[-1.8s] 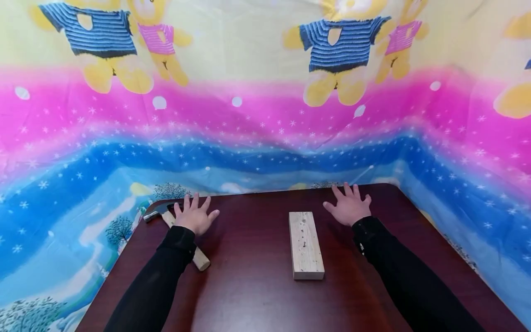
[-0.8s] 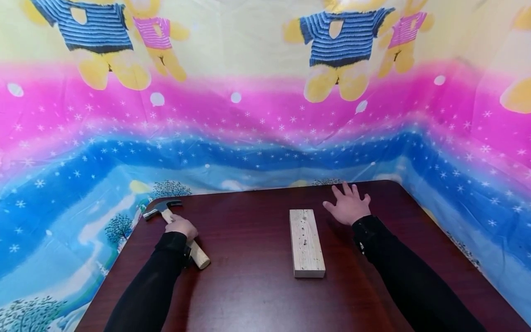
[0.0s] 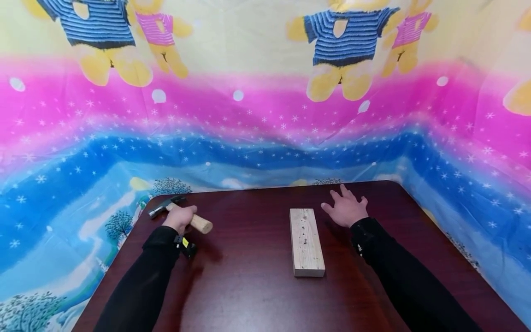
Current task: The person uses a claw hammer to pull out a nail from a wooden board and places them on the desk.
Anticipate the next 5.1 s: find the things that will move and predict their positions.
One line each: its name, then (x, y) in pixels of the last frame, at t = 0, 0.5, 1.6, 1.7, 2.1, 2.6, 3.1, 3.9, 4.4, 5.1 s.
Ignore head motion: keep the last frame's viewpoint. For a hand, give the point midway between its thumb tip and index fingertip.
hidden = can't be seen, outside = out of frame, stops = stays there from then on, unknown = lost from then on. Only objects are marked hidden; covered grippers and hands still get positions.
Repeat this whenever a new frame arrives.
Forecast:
claw hammer with wooden handle: (180, 213) (211, 195) (245, 213) (246, 214) (251, 215) (270, 216) (288, 210) (329, 189) (324, 191) (286, 197)
left hand: (190, 210) (215, 192) (255, 208) (259, 207) (265, 209) (282, 212) (296, 208) (276, 230) (287, 246) (296, 259)
right hand: (329, 198) (316, 194) (282, 197) (280, 198) (277, 201) (277, 203) (294, 200) (314, 203) (315, 202) (292, 206)

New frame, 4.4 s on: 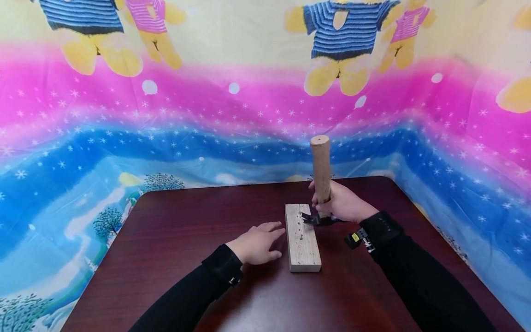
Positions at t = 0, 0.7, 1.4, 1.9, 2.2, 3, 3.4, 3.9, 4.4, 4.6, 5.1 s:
claw hammer with wooden handle: (323, 187) (283, 193) (272, 196) (267, 194) (280, 183) (278, 185) (280, 186) (280, 188) (281, 185) (285, 182) (289, 180)
left hand: (283, 242) (293, 255) unknown
right hand: (312, 198) (289, 202) (283, 208) (276, 206) (283, 199) (258, 180) (260, 180) (260, 179) (261, 178) (266, 177) (274, 175)

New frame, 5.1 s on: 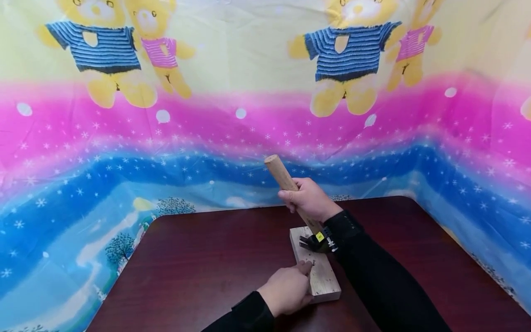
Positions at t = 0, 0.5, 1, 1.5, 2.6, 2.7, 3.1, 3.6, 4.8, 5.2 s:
claw hammer with wooden handle: (297, 201) (300, 200) (306, 198) (307, 199) (320, 197) (320, 197) (325, 195) (328, 196) (367, 203) (374, 198)
thin metal nail: hidden hidden hidden hidden (308, 245) (308, 245) (308, 245) (308, 245) (312, 241) (311, 228)
right hand: (281, 195) (285, 194) (291, 193) (295, 193) (310, 187) (310, 186) (316, 185) (321, 184) (371, 187) (389, 180)

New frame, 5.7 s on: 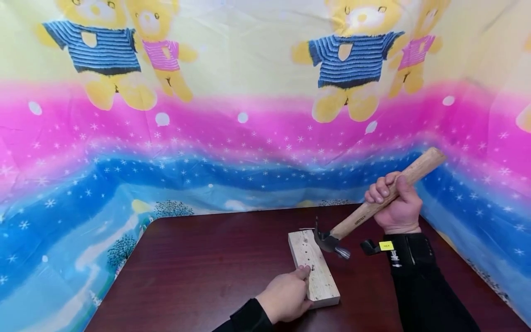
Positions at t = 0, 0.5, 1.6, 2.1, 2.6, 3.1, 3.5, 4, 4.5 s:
claw hammer with wooden handle: (377, 201) (381, 202) (371, 218) (365, 223) (362, 236) (385, 234) stops
thin metal nail: (308, 229) (302, 224) (298, 250) (295, 263) (296, 261) (221, 271) (183, 286) hidden hidden
left hand: (309, 299) (309, 298) (294, 257) (291, 264) (291, 264) (221, 277) (177, 295) (173, 297) (192, 274)
right hand: (397, 181) (409, 179) (393, 198) (381, 205) (371, 216) (398, 213) stops

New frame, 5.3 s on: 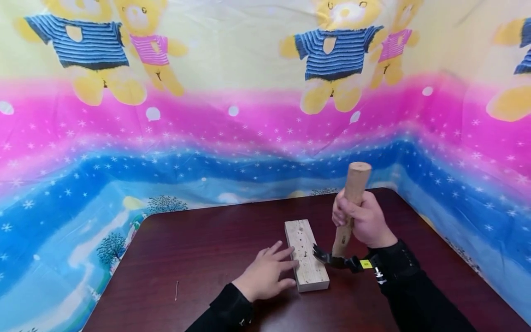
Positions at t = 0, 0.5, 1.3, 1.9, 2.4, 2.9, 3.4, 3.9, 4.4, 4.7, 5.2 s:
claw hammer with wooden handle: (347, 221) (335, 220) (298, 216) (287, 216) (280, 211) (291, 208) (307, 204) (316, 204) (325, 204) (332, 204) (344, 206)
right hand: (342, 205) (321, 207) (278, 213) (267, 213) (260, 209) (275, 202) (295, 193) (308, 192) (317, 191) (327, 189) (346, 190)

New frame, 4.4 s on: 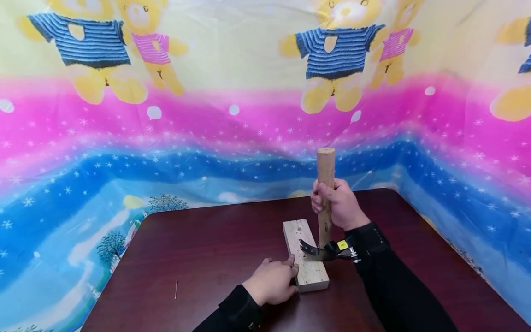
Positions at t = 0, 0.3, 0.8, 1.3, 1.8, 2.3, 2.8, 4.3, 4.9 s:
claw hammer with wooden handle: (325, 203) (332, 204) (344, 206) (358, 206) (352, 193) (353, 196) (345, 203) (330, 206) (331, 204)
thin metal nail: (304, 255) (304, 255) (305, 252) (300, 244) (289, 223) (292, 228) (284, 237) (269, 235) (187, 255)
left hand: (299, 280) (300, 278) (299, 277) (299, 276) (298, 275) (287, 238) (290, 239) (272, 237) (191, 256)
right hand: (317, 190) (327, 188) (346, 189) (371, 187) (367, 175) (364, 179) (355, 184) (336, 190) (336, 188)

